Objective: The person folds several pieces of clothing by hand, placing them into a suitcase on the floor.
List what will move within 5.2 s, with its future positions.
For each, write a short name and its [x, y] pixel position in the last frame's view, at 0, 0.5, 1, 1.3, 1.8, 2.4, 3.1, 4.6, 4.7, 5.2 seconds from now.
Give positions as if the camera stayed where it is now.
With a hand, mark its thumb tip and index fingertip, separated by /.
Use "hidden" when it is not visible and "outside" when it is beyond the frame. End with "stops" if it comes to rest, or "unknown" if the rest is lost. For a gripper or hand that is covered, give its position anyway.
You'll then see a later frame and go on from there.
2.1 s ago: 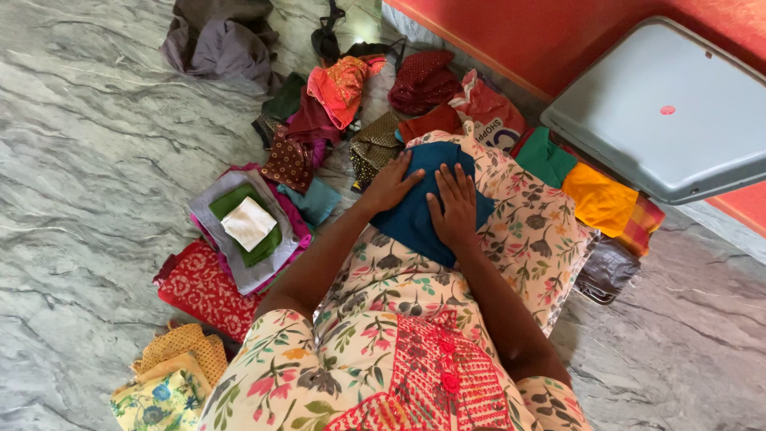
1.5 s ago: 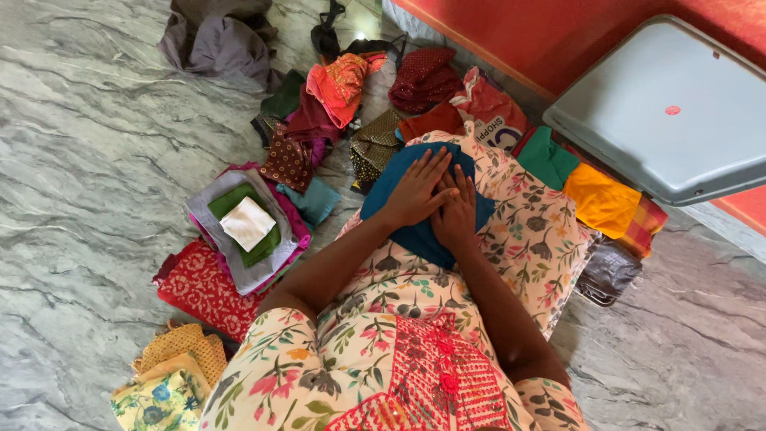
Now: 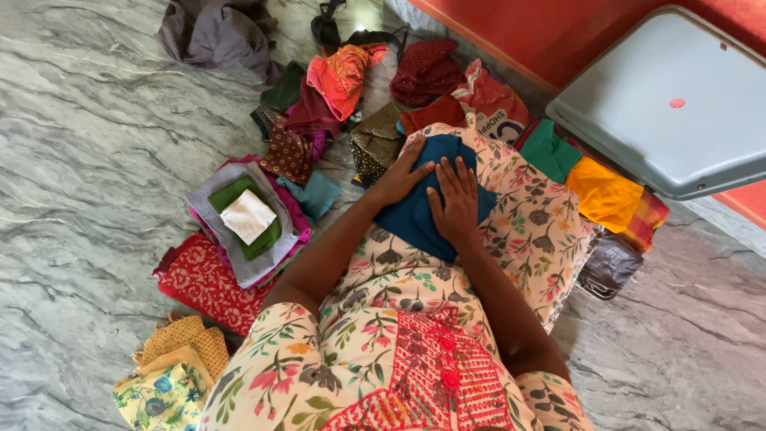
teal blue blouse: [436, 196] [429, 196] [427, 196] [429, 195] [446, 197] [455, 195] [462, 192] [450, 200] [458, 203] [449, 200]
left hand: [430, 166]/[424, 136] [405, 156]/[395, 138] [440, 177]/[438, 149] [440, 175]/[437, 143] [432, 168]/[433, 141] [445, 161]/[442, 135] [460, 157]/[454, 130] [425, 169]/[417, 143] [442, 187]/[441, 159] [462, 234]/[471, 202]
right hand: [431, 188]/[439, 165] [432, 188]/[438, 166] [432, 189]/[438, 165] [430, 188]/[437, 165] [428, 189]/[438, 165] [437, 185]/[447, 159] [442, 179]/[453, 156] [518, 199]/[531, 190] [524, 198]/[534, 194] [525, 207]/[526, 208]

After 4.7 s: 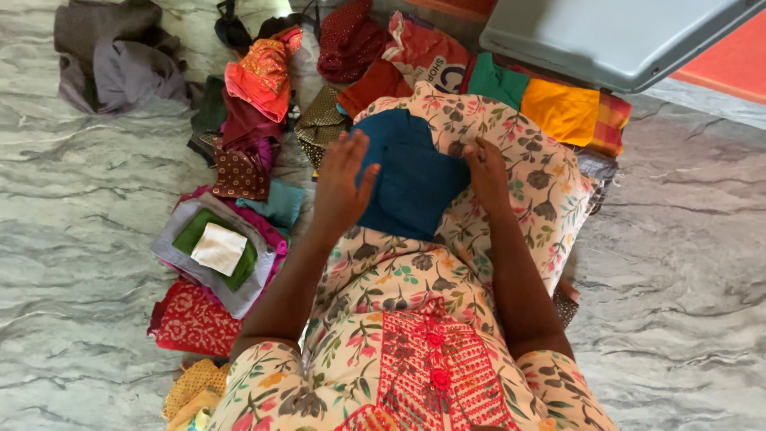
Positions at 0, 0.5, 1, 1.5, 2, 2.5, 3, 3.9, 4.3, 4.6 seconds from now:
teal blue blouse: [407, 172] [395, 174] [395, 176] [398, 176] [404, 181] [395, 178] [386, 179] [390, 176] [389, 172] [394, 176]
left hand: [374, 169]/[364, 140] [415, 206]/[413, 171] [414, 207]/[412, 172] [422, 217]/[405, 167] [423, 262]/[417, 177] [384, 237]/[375, 188] [366, 203]/[355, 172] [379, 211]/[356, 154] [363, 190]/[351, 158] [400, 196]/[396, 161]
right hand: [468, 146]/[480, 137] [475, 153]/[478, 152] [503, 154]/[495, 157] [458, 175]/[463, 168] [464, 188]/[470, 179] [423, 186]/[432, 166] [411, 198]/[408, 185] [391, 219]/[411, 158] [392, 213]/[411, 164] [388, 217]/[406, 169]

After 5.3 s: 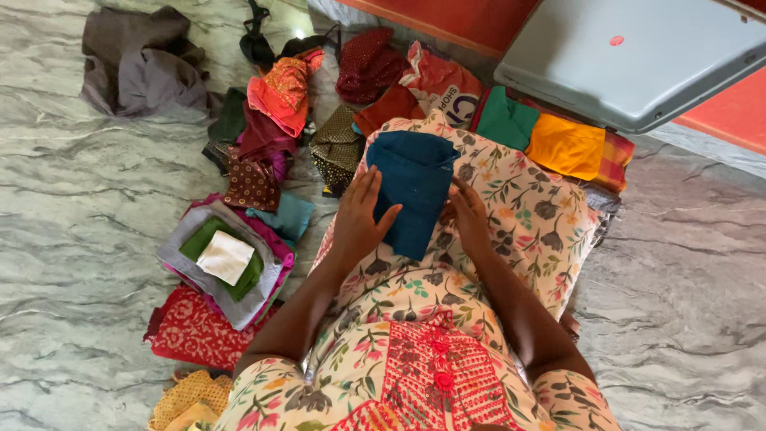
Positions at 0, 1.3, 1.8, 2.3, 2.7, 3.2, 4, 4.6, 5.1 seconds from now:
teal blue blouse: [410, 189] [405, 189] [406, 188] [406, 187] [408, 185] [406, 185] [411, 186] [551, 177] [617, 235]
left hand: [400, 208]/[377, 172] [402, 189]/[395, 162] [396, 184]/[396, 170] [408, 189]/[406, 186] [407, 185]/[405, 181] [408, 185]/[399, 178] [411, 186]/[399, 177] [534, 209]/[546, 194] [613, 272]/[623, 258]
right hand: [453, 190]/[452, 178] [427, 201]/[424, 191] [427, 200]/[423, 192] [429, 200]/[426, 191] [429, 200]/[427, 192] [428, 200]/[425, 192] [428, 195]/[428, 193] [550, 221]/[558, 189] [601, 272]/[604, 242]

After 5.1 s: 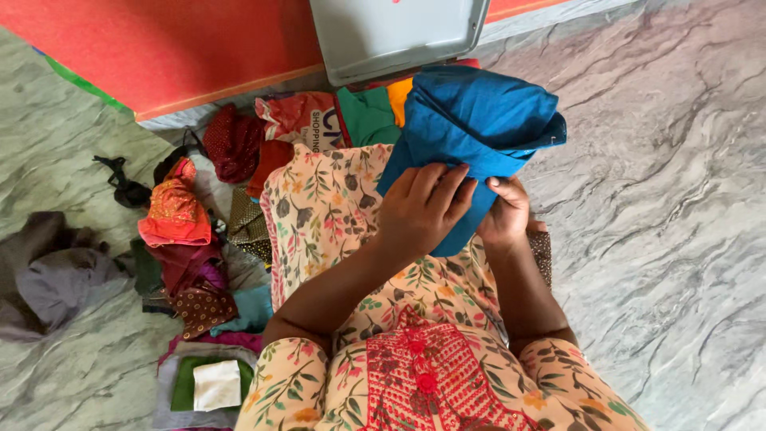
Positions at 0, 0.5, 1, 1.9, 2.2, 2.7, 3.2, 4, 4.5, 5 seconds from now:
teal blue blouse: [469, 146] [489, 154] [496, 155] [498, 165] [500, 167] [497, 168] [500, 166] [500, 165] [499, 167] [495, 168]
left hand: [470, 182]/[463, 167] [469, 184]/[472, 162] [479, 192]/[480, 184] [486, 196]/[482, 183] [485, 194]/[481, 183] [480, 197]/[479, 186] [479, 203]/[478, 189] [478, 205]/[475, 193] [473, 201]/[470, 190] [470, 201]/[465, 195]
right hand: [493, 180]/[481, 155] [500, 189]/[491, 159] [508, 190]/[499, 163] [499, 191]/[503, 163] [497, 193]/[503, 166] [493, 194]/[502, 165] [493, 196]/[501, 174] stops

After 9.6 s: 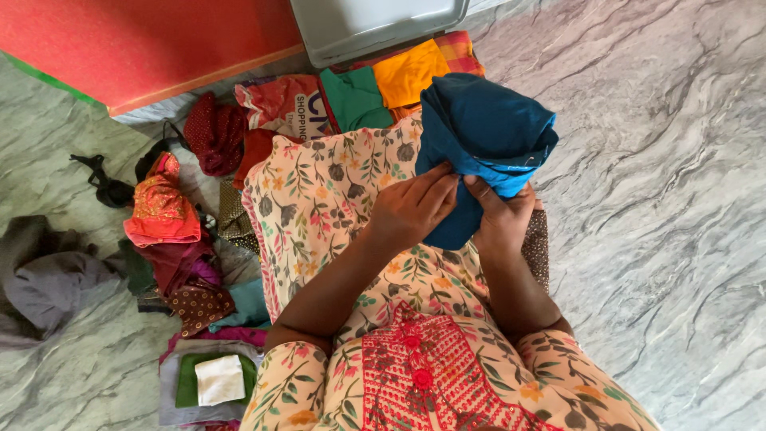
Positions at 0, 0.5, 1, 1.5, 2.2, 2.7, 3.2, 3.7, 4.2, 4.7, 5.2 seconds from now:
left hand: [454, 186]/[451, 173] [458, 187]/[451, 174] [452, 183]/[447, 176] [450, 183]/[443, 177] [457, 186]/[453, 178] [453, 186]/[447, 178] [451, 193]/[444, 188] [458, 188]/[455, 172] [459, 186]/[451, 170] [448, 189]/[452, 170] [432, 165]/[436, 151]

